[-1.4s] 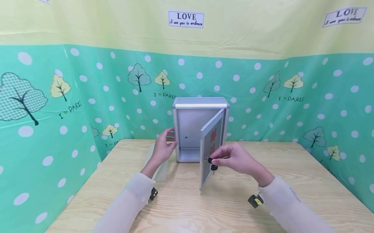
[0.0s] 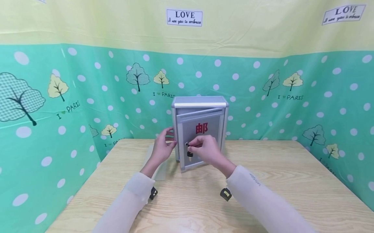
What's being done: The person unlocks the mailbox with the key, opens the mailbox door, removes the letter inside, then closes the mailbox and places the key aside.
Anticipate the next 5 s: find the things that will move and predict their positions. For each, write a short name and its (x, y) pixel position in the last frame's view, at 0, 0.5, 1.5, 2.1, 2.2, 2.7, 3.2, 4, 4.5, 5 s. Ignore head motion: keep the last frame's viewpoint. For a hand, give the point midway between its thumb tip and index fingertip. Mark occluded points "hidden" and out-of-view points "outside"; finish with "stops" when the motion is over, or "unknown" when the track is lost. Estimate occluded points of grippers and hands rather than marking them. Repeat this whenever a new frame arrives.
bunch of black-headed keys: (189, 150) (187, 147) (185, 143) (185, 142) (184, 141) (184, 140) hidden hidden hidden hidden
right hand: (186, 149) (184, 145) (182, 141) (181, 140) (181, 140) (181, 140) (179, 143) stops

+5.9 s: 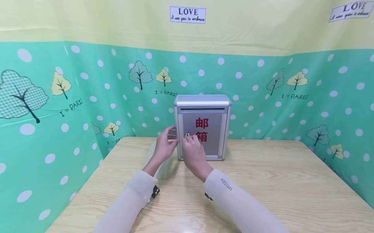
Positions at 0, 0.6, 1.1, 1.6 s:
bunch of black-headed keys: hidden (186, 146) (187, 156) (189, 158)
right hand: (181, 143) (182, 145) (186, 151) (188, 153)

